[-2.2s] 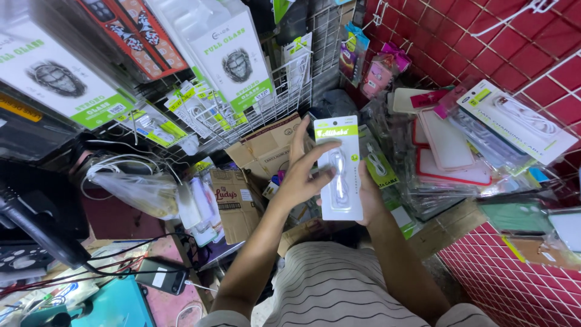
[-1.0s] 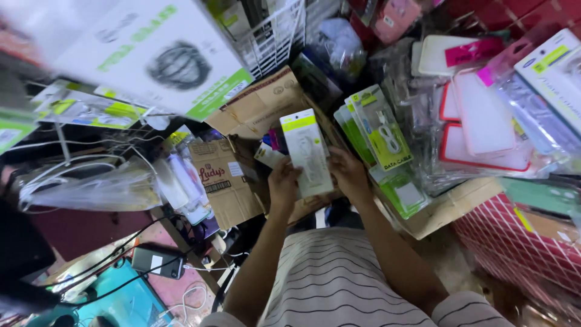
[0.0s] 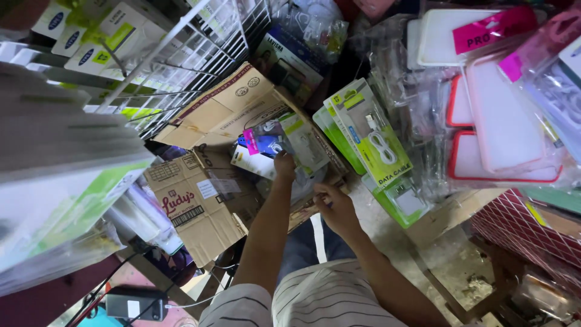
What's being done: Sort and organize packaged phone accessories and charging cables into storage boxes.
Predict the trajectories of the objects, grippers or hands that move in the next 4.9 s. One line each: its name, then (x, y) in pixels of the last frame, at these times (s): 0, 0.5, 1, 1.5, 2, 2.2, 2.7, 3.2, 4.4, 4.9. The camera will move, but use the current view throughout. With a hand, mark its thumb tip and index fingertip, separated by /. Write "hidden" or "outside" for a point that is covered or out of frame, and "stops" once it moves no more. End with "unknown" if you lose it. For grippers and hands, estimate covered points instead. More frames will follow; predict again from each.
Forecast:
lime green data cable pack: (370, 133) (370, 133) (370, 133) (355, 137) (352, 136) (352, 136) (343, 140) (325, 156) (328, 148) (333, 159)
left hand: (290, 153)/(289, 148) (299, 158)/(299, 150) (344, 151)/(343, 151) (346, 147)/(345, 143) (341, 146)/(337, 143) (339, 145)/(335, 143) (329, 150)/(328, 144) (306, 178)/(306, 171) (320, 198)/(310, 186) (271, 211)/(257, 181)
right hand: (316, 198)/(317, 185) (325, 204)/(321, 191) (342, 207)/(338, 193) (358, 209)/(355, 195) (357, 208)/(354, 194) (360, 208)/(356, 194) (367, 203)/(362, 194) (375, 182)/(364, 165) (326, 203)/(324, 167) (383, 180)/(326, 180)

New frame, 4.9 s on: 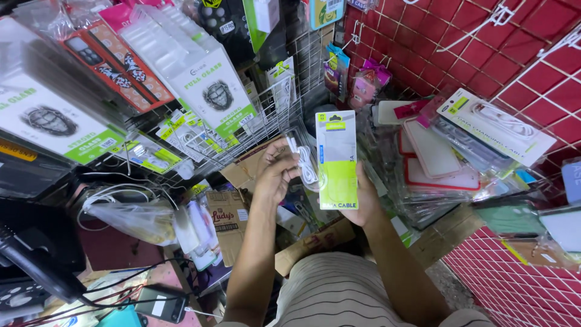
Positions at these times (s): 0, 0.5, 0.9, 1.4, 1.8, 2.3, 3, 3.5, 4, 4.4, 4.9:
lime green data cable pack: (337, 161) (328, 172) (335, 176) (335, 176) (333, 175) (338, 170) (312, 169) (308, 187) (320, 188) stops
coiled white cable in clear blister: (304, 160) (308, 111) (321, 123) (327, 142) (325, 145) hidden hidden hidden hidden hidden hidden
left hand: (294, 158)/(291, 141) (305, 116)/(297, 98) (316, 122)/(309, 105) (324, 141)/(321, 122) (321, 143)/(314, 113) (334, 178)/(333, 154) (302, 188)/(304, 180) (301, 203)/(300, 201) (318, 204)/(314, 199) (303, 192)/(303, 192) (326, 179)/(328, 173)
right hand: (361, 162)/(329, 161) (355, 172)/(318, 178) (362, 175)/(322, 183) (362, 177)/(322, 180) (361, 175)/(321, 179) (366, 172)/(330, 174) (328, 184)/(327, 175) (330, 204)/(331, 198) (323, 209)/(323, 203) (320, 209)/(321, 203) (342, 212)/(338, 209)

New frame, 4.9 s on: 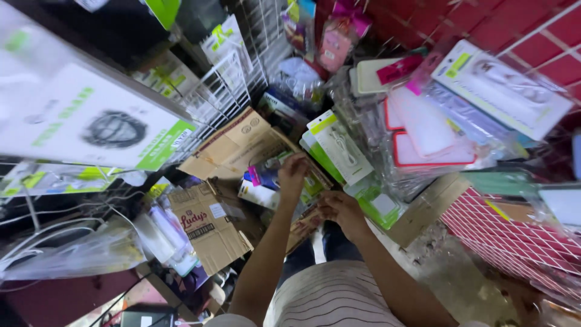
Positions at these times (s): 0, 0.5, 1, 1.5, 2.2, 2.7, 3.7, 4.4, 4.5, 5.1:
white cable pack with lime header: (340, 147) (340, 147) (343, 148) (340, 147) (328, 152) (310, 152) (310, 166) (317, 157) (319, 158) (327, 160)
bundled white USB cable in clear blister: hidden hidden hidden hidden hidden hidden hidden (283, 178) (278, 183) (297, 197)
left hand: (304, 163)/(305, 155) (333, 155)/(332, 157) (329, 153)/(330, 151) (332, 151)/(326, 147) (313, 154)/(309, 152) (298, 154)/(293, 147) (316, 199)/(299, 190) (274, 181)/(285, 171) (272, 185)/(284, 176) (282, 198)/(287, 189)
right hand: (329, 197)/(323, 194) (359, 190)/(350, 186) (357, 188)/(351, 188) (354, 178)/(355, 178) (344, 187)/(345, 187) (345, 188)/(324, 183) (316, 175)/(306, 156) (321, 171)/(316, 161) (322, 171)/(318, 161) (329, 175)/(321, 162)

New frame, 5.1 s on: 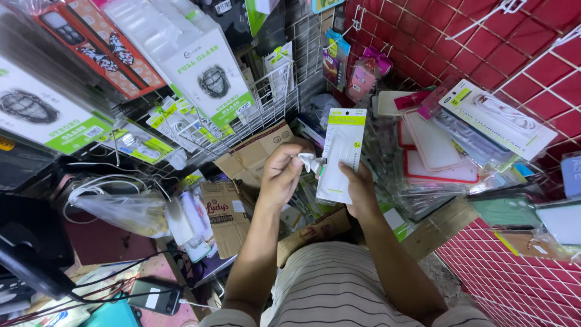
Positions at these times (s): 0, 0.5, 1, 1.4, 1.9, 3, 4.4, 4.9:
white cable pack with lime header: (341, 155) (345, 154) (352, 155) (350, 156) (341, 155) (339, 158) (329, 167) (328, 172)
bundled white USB cable in clear blister: (310, 162) (332, 155) (340, 157) (338, 156) (331, 142) (336, 154) (310, 108) (315, 112)
left hand: (299, 160)/(304, 154) (321, 163)/(321, 157) (333, 170)/(327, 166) (329, 168)/(321, 163) (326, 155)/(322, 146) (343, 168)/(329, 144) (314, 118)/(308, 105) (315, 117)/(310, 103)
right hand: (341, 165)/(336, 155) (344, 164)/(342, 157) (345, 166)/(347, 156) (342, 167)/(343, 156) (353, 161)/(339, 153) (355, 163)/(339, 158) (352, 164)/(318, 164) (352, 168)/(319, 168)

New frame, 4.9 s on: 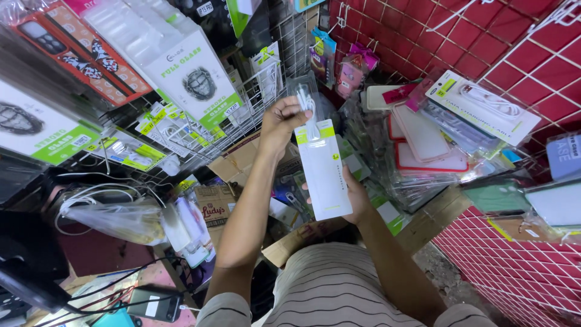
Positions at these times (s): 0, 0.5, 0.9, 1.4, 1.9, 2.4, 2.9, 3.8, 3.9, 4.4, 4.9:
white cable pack with lime header: (323, 170) (326, 168) (325, 167) (325, 163) (313, 156) (295, 152) (308, 181) (304, 166) stops
bundled white USB cable in clear blister: (308, 111) (319, 135) (322, 148) hidden hidden hidden hidden hidden hidden hidden hidden
left hand: (309, 115)/(303, 101) (320, 136)/(298, 106) (324, 148)/(313, 118) (324, 164)/(322, 146) (308, 175)/(308, 161) (287, 182)/(288, 178) (302, 198)/(303, 197) (299, 172)/(300, 169) (300, 169)/(302, 165) (329, 164)/(327, 163) (337, 164)/(335, 164)
right hand: (347, 165)/(315, 166) (349, 164)/(317, 163) (350, 163)/(318, 161) (352, 162)/(321, 162) (334, 166)/(329, 162) (320, 182)/(321, 172) (323, 194)/(322, 185) (328, 194)/(328, 183) (332, 191)/(332, 180) (351, 187)/(362, 174) (350, 190)/(366, 174)

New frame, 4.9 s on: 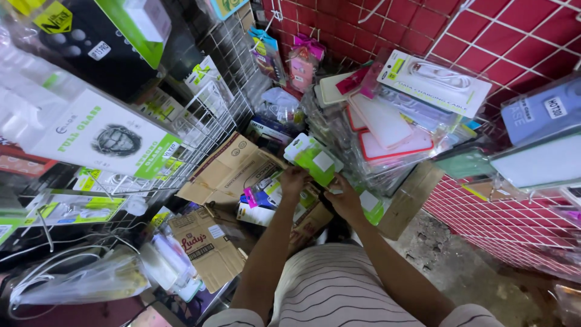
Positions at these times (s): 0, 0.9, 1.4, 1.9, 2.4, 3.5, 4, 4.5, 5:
green and white charger pack: (313, 160) (307, 166) (283, 174) (265, 176) (281, 160) (288, 159) (283, 177) (283, 183) (281, 183)
white charger in clear blister: hidden hidden hidden hidden hidden (246, 176) (247, 163) (256, 156) (261, 162)
left hand: (307, 169)/(305, 169) (297, 176)/(295, 174) (265, 188)/(263, 184) (242, 187)/(231, 178) (299, 189)/(268, 173) (248, 187)/(236, 169) (248, 171)/(219, 152) (256, 164)/(232, 143) (263, 168)/(242, 151)
right hand: (325, 193)/(337, 172) (328, 196)/(345, 172) (309, 180)/(297, 183) (283, 167)/(257, 180) (295, 169)/(279, 170) (297, 175)/(291, 166) (292, 184)/(285, 168) (291, 189)/(283, 175) (291, 188)/(284, 173)

